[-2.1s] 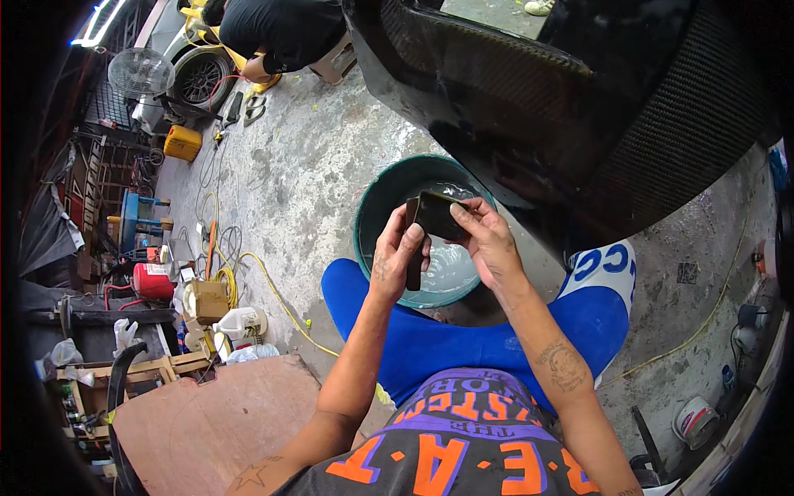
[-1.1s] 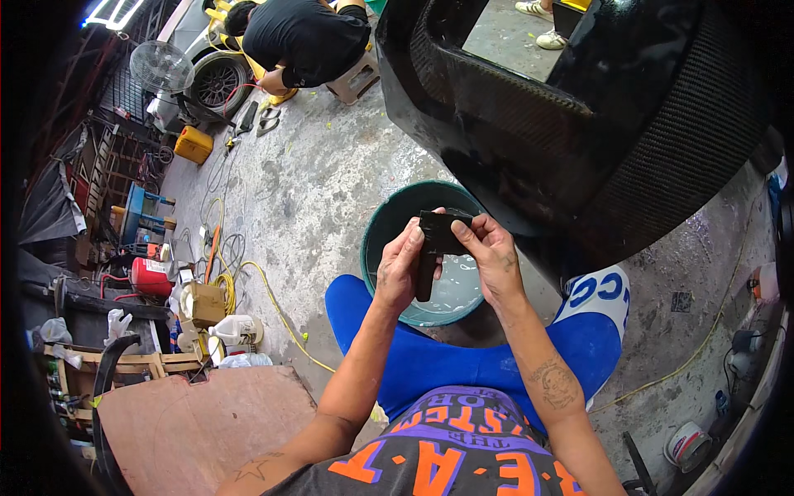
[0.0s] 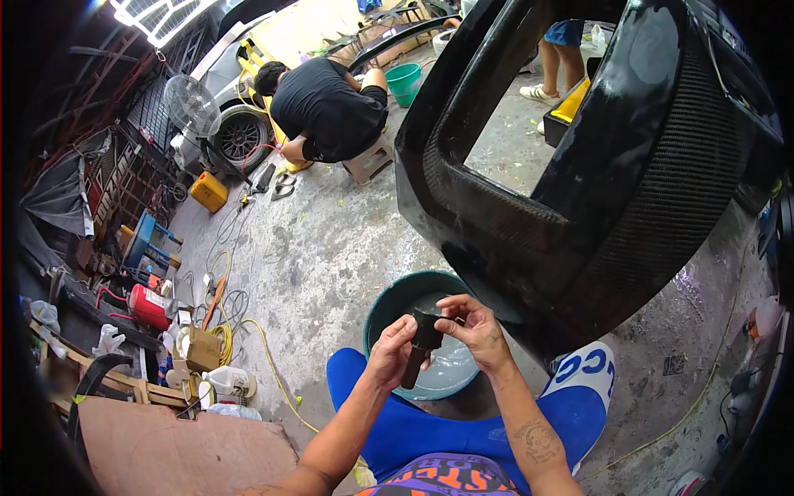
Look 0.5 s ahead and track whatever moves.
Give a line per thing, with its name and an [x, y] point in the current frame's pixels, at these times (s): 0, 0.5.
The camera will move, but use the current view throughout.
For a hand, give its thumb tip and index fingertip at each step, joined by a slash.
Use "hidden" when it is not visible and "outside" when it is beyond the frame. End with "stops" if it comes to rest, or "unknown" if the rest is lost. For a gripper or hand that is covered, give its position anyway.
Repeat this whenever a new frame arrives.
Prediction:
dark sandpaper piece: [428, 330] [424, 358]
left hand: [409, 320]/[423, 321] [409, 350]/[427, 354]
right hand: [440, 320]/[443, 303] [436, 364]/[430, 321]

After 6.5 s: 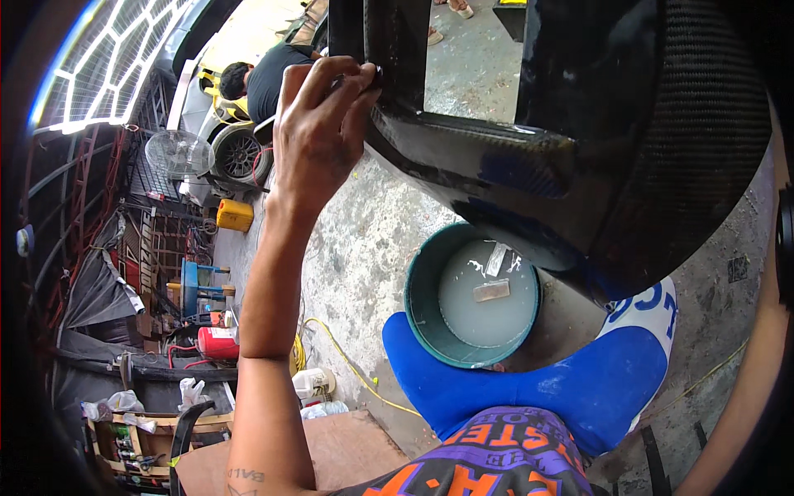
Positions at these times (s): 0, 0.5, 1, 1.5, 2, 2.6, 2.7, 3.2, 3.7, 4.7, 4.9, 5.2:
dark sandpaper piece: [375, 77] [367, 72] [371, 151] [475, 269] [478, 294] [477, 288] [476, 289] [481, 292] [488, 286] [477, 285] [471, 287] [471, 291]
dark flat sanding stick: hidden hidden [361, 209] hidden hidden hidden hidden hidden hidden [450, 315] [447, 323] [450, 324]
black carbon fiber bumper: hidden hidden [589, 108] [609, 78] [618, 114] stops
left hand: [367, 100]/[372, 79] [358, 87]/[358, 62] [344, 150]/[381, 142] [481, 277]/[479, 258] [487, 294]/[483, 286] [483, 290]/[479, 283] [482, 290]/[479, 283] [486, 292]/[483, 285] [486, 279]/[490, 282] [448, 283]/[454, 264] [457, 297]/[457, 269] [451, 295]/[458, 272]

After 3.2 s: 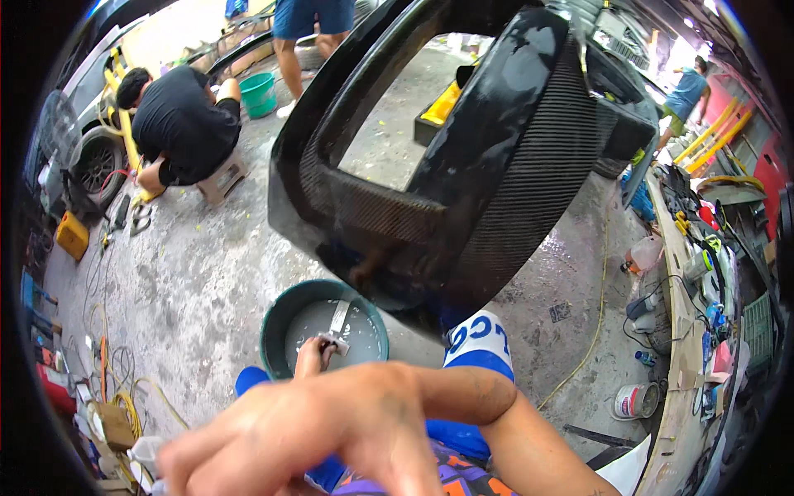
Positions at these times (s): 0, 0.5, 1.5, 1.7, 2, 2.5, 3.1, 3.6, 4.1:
dark sandpaper piece: [328, 347] [335, 340] [337, 329] [333, 330] [336, 331] [332, 342] [334, 341] [327, 338] [326, 322]
dark flat sanding stick: hidden hidden [313, 358] [315, 362] [320, 361] [323, 370] [322, 375] [320, 375] hidden
left hand: [332, 346]/[328, 340] [334, 333]/[336, 337] [312, 326]/[312, 313] [323, 337]/[320, 314] [321, 333]/[324, 315] [313, 333]/[328, 329] [307, 332]/[326, 330] [310, 334]/[326, 332] [328, 334]/[321, 320]
right hand: outside [346, 355]/[349, 334] [341, 327]/[348, 319] [339, 332]/[345, 320] [335, 330]/[343, 319] [333, 338]/[329, 318] [336, 333]/[331, 319] [332, 323]/[335, 316] [333, 328]/[333, 325]

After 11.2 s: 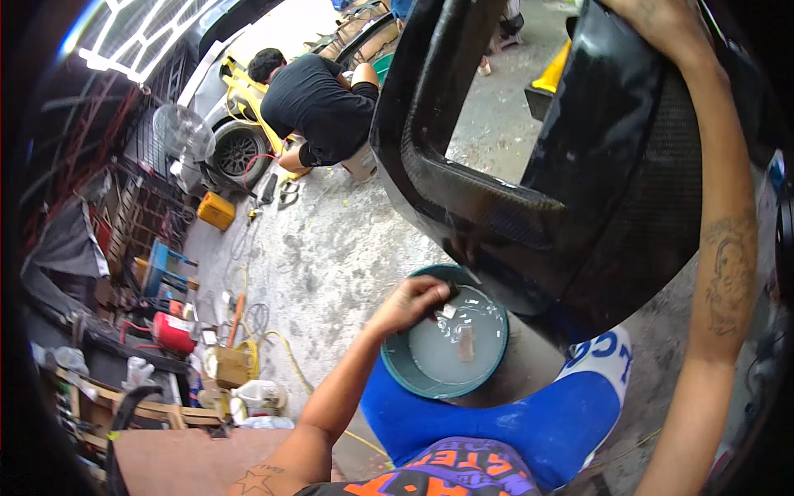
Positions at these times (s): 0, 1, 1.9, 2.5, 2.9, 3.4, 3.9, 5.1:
dark sandpaper piece: [448, 293] [417, 273] [423, 302] [429, 308] [414, 137] hidden hidden hidden
black carbon fiber bumper: [577, 186] [583, 186] [577, 195] [583, 184] [575, 192] [562, 197] [559, 197] [570, 176]
left hand: [442, 289]/[444, 294] [424, 281]/[420, 270] [432, 310]/[427, 297] [437, 316]/[434, 304] [404, 154]/[409, 131] [420, 145]/[437, 134] [436, 110]/[451, 90] [430, 133]/[442, 121]
right hand: outside [436, 192]/[469, 131] [416, 178]/[428, 121] [462, 191]/[469, 146] [455, 208]/[478, 183] [450, 198]/[462, 184] [451, 197]/[460, 178] [451, 207]/[472, 185]

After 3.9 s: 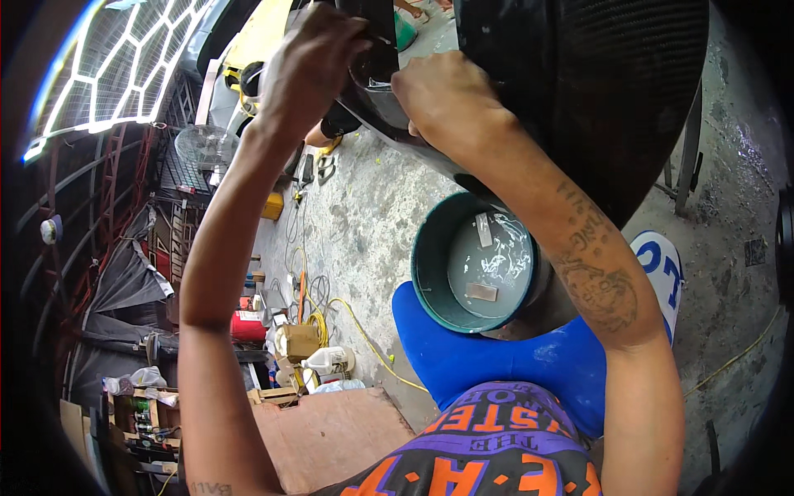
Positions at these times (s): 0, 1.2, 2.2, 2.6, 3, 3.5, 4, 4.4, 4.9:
black carbon fiber bumper: [533, 87] [538, 61] [536, 84] [535, 89] [542, 91] [539, 102] stops
left hand: [362, 45]/[368, 22] [372, 66]/[380, 52] [367, 39]/[372, 20] [352, 66]/[374, 38] [352, 78]/[379, 50] [353, 71]/[373, 54] [351, 55]/[367, 37] [357, 82]/[377, 58] [361, 79]/[376, 56]
right hand: [416, 117]/[420, 97] [422, 127]/[437, 100] [418, 114]/[424, 95] [415, 110]/[410, 84] [430, 107]/[420, 85] [427, 96]/[433, 91] [432, 93]/[428, 89] [428, 91]/[424, 87] [426, 97]/[424, 92]

